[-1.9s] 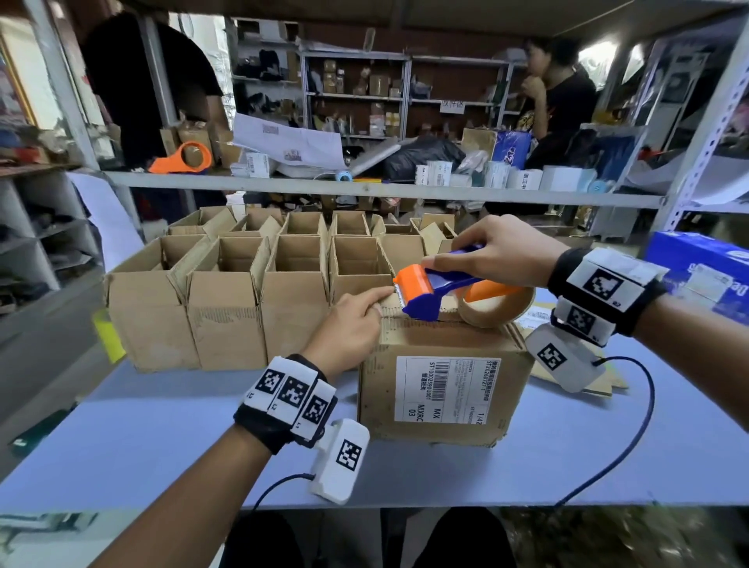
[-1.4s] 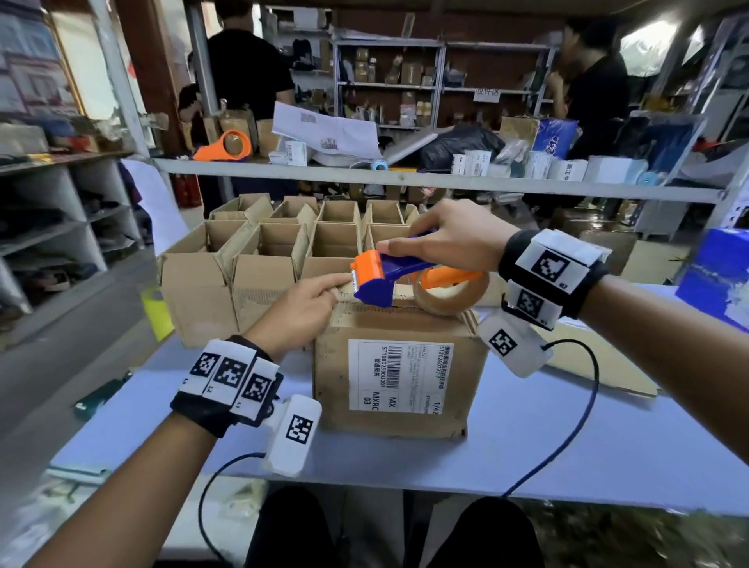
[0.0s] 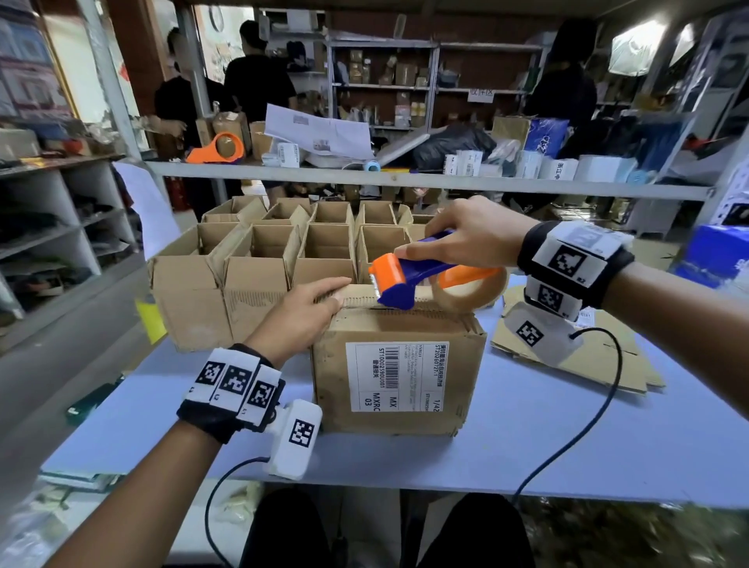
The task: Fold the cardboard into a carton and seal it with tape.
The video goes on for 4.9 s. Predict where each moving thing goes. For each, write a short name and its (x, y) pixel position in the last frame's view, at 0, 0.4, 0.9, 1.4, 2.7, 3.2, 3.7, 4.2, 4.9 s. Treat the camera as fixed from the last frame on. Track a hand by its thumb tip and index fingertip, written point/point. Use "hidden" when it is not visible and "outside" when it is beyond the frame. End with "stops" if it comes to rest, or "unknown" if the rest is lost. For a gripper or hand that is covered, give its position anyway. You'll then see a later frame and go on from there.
orange and blue tape dispenser: (438, 281) (523, 284) (564, 304) (589, 295) (535, 326) (535, 328) (533, 352) (551, 371) (551, 371)
left hand: (339, 293)/(352, 276) (342, 293)/(353, 277) (344, 294)/(355, 278) (347, 295)/(356, 277) (346, 292)/(358, 277) (353, 291)/(363, 277) (349, 289)/(362, 277) (332, 292)/(351, 283) (357, 299)/(344, 281)
right hand: (397, 247)/(439, 259) (486, 250)/(508, 269) (530, 267)/(545, 289) (556, 261)/(561, 280) (476, 310)/(516, 303) (478, 310)/(517, 306) (529, 338)/(528, 329) (460, 281)/(451, 270) (422, 306)/(432, 288)

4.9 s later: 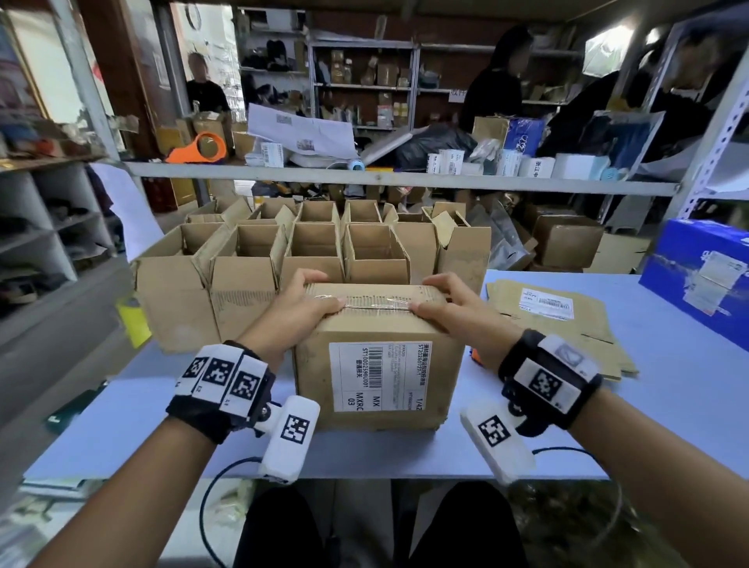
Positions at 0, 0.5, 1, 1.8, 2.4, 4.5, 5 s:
cardboard carton with white label: (378, 358) (382, 358) (385, 364) (611, 183) (495, 241) (430, 267) (430, 267)
cardboard carton with 31/42 label: (552, 319) (552, 319) (552, 319) (552, 319) (552, 319) (639, 215) (653, 169)
left hand: (345, 295)/(332, 278) (340, 302)/(335, 294) (340, 298)/(327, 299) (445, 234)/(436, 196) (447, 284)/(460, 195) (558, 265)/(540, 263) (517, 180)/(539, 143)
right hand: (409, 301)/(418, 283) (426, 307)/(425, 297) (445, 290)/(416, 317) (635, 168)/(611, 170) (471, 306)/(497, 251) (682, 276)/(676, 267) (737, 197)/outside

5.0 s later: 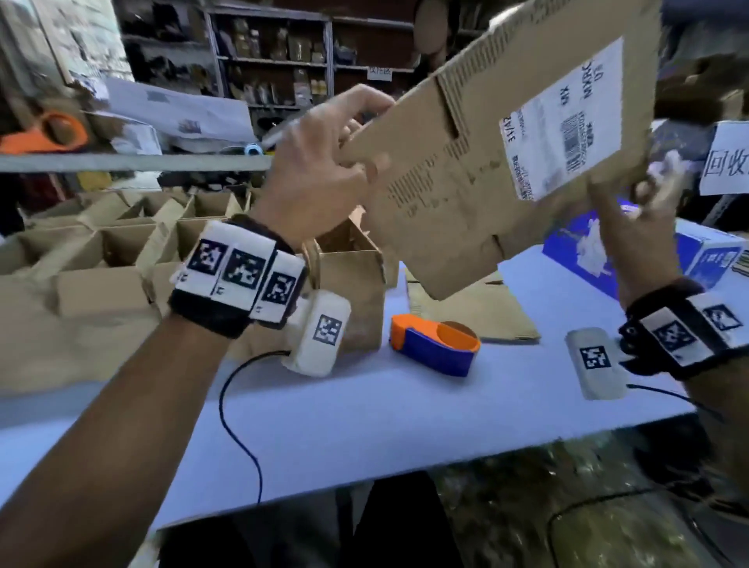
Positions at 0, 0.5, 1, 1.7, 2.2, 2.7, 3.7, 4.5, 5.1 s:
orange and blue tape dispenser: (434, 344) (434, 344) (434, 344) (434, 344) (434, 344) (434, 344) (311, 227) (213, 274) (223, 273)
cardboard carton with 31/42 label: (509, 146) (282, 295) (246, 385) (245, 381) (249, 387) (264, 383) stops
left hand: (383, 162)/(400, 119) (144, 238)/(166, 178) (164, 306)/(136, 266) (186, 335)/(180, 304) (188, 339)/(180, 298) (197, 335)/(222, 315) (198, 335)/(222, 317) (158, 270)/(177, 297) (155, 272)/(161, 309)
right hand: (596, 171)/(647, 154) (424, 224)/(435, 200) (362, 291)/(337, 284) (339, 301)/(341, 292) (341, 311)/(313, 300) (394, 280)/(386, 279) (309, 157)/(314, 204) (191, 210)/(231, 249) (197, 218)/(248, 250)

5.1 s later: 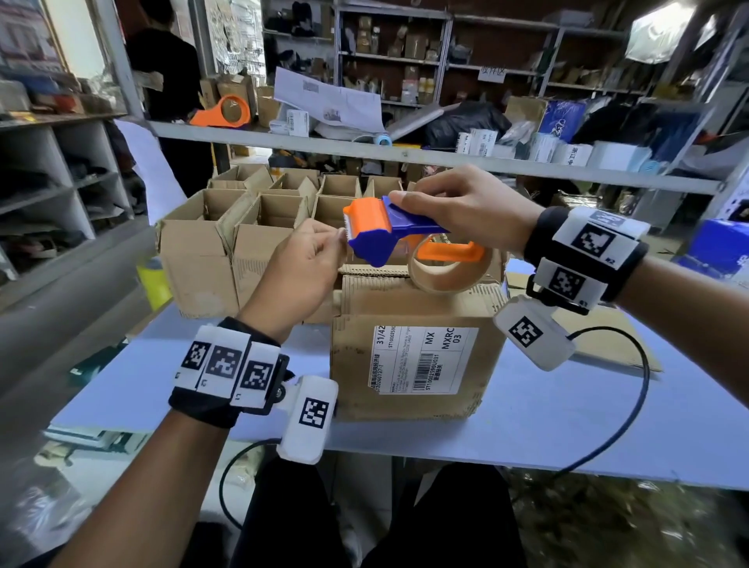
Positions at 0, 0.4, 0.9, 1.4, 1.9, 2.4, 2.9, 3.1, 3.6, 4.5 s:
orange and blue tape dispenser: (418, 240) (465, 232) (462, 232) (456, 243) (444, 252) (445, 253) (447, 254) (446, 255) (445, 255) (483, 261)
left hand: (340, 233)/(346, 264) (308, 231)/(322, 261) (353, 289)/(308, 284) (308, 262)/(309, 299) (307, 280)/(313, 312) (333, 292)/(325, 326) (329, 311)/(333, 314) (341, 271)/(354, 273) (349, 271)/(357, 270) (351, 272)/(361, 278)
right hand: (392, 193)/(415, 227) (438, 184)/(459, 216) (446, 182)/(447, 218) (441, 199)/(448, 235) (422, 209)/(438, 239) (424, 207)/(439, 238) (422, 206)/(439, 240) (421, 205)/(441, 240) (418, 207)/(432, 240) (449, 222)/(480, 248)

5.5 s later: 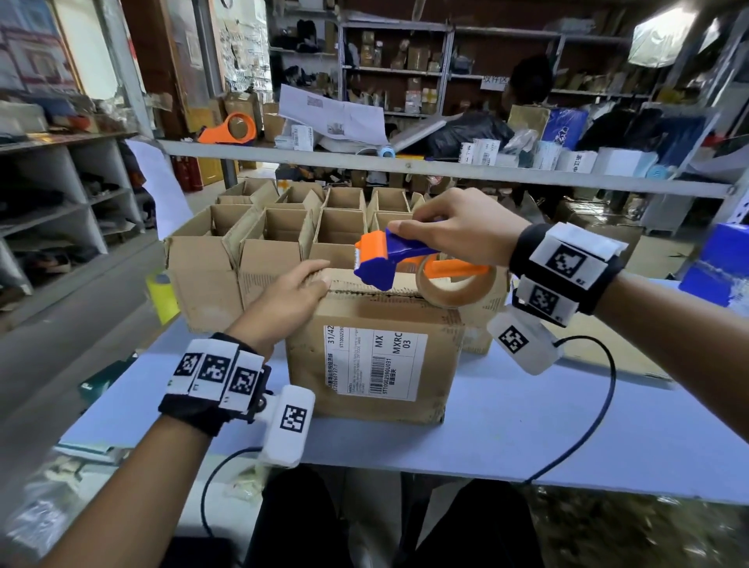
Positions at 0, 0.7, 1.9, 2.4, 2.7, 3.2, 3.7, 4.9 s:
orange and blue tape dispenser: (424, 265) (480, 280) (617, 298) (636, 310) (583, 330) (539, 346) (570, 371) (580, 374)
cardboard carton with 31/42 label: (374, 348) (385, 350) (392, 349) (393, 349) (392, 347) (395, 348) (395, 347) (413, 352)
left hand: (324, 276)/(333, 260) (338, 279)/(346, 265) (344, 280)/(350, 265) (345, 282)/(352, 268) (346, 280)/(354, 269) (347, 279)/(354, 268) (347, 280)/(356, 270) (358, 301)/(355, 278)
right hand: (390, 222)/(423, 248) (451, 244)/(469, 264) (588, 263)/(596, 283) (610, 275)/(611, 290) (541, 301)/(574, 308) (492, 332)/(524, 328) (584, 379)/(581, 364) (493, 357)/(457, 357)

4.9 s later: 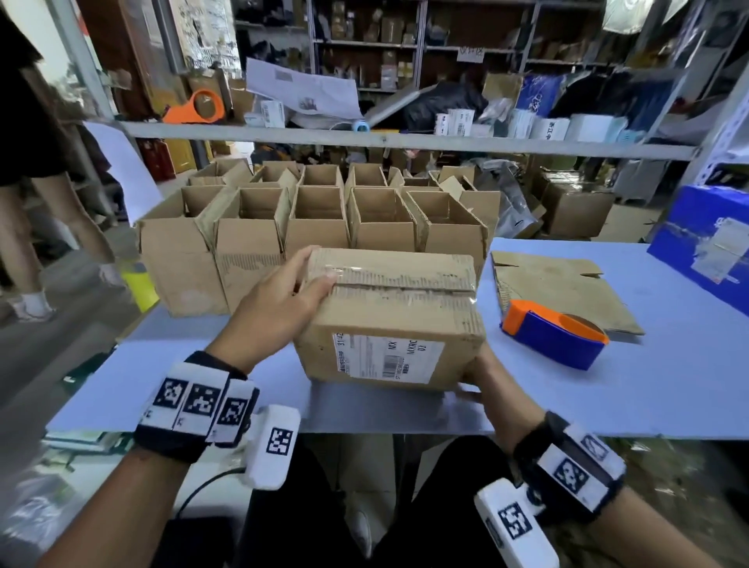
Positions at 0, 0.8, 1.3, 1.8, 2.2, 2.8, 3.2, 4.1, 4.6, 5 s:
cardboard carton with 31/42 label: (392, 319) (602, 169) (549, 225) (533, 237) (528, 238) (517, 255) (518, 258) (516, 240) stops
plain cardboard carton: (564, 290) (564, 290) (564, 290) (564, 290) (582, 282) (646, 226) (688, 123) (486, 182) (403, 316) (396, 318)
left hand: (334, 269)/(331, 248) (519, 196)/(531, 142) (528, 220)/(543, 193) (510, 213)/(524, 193) (519, 207)/(522, 205) (518, 225)/(513, 227) (523, 242)/(529, 212) (329, 194)/(322, 149) (332, 266)/(291, 234) (352, 265)/(317, 235)
right hand: (469, 319)/(436, 321) (613, 207)/(696, 98) (561, 261)/(578, 191) (576, 267)/(575, 249) (591, 310)/(619, 320) (681, 246)/(686, 235) (731, 174)/(744, 156) (576, 133)/(619, 92) (474, 277)/(512, 235) (467, 268)/(447, 238)

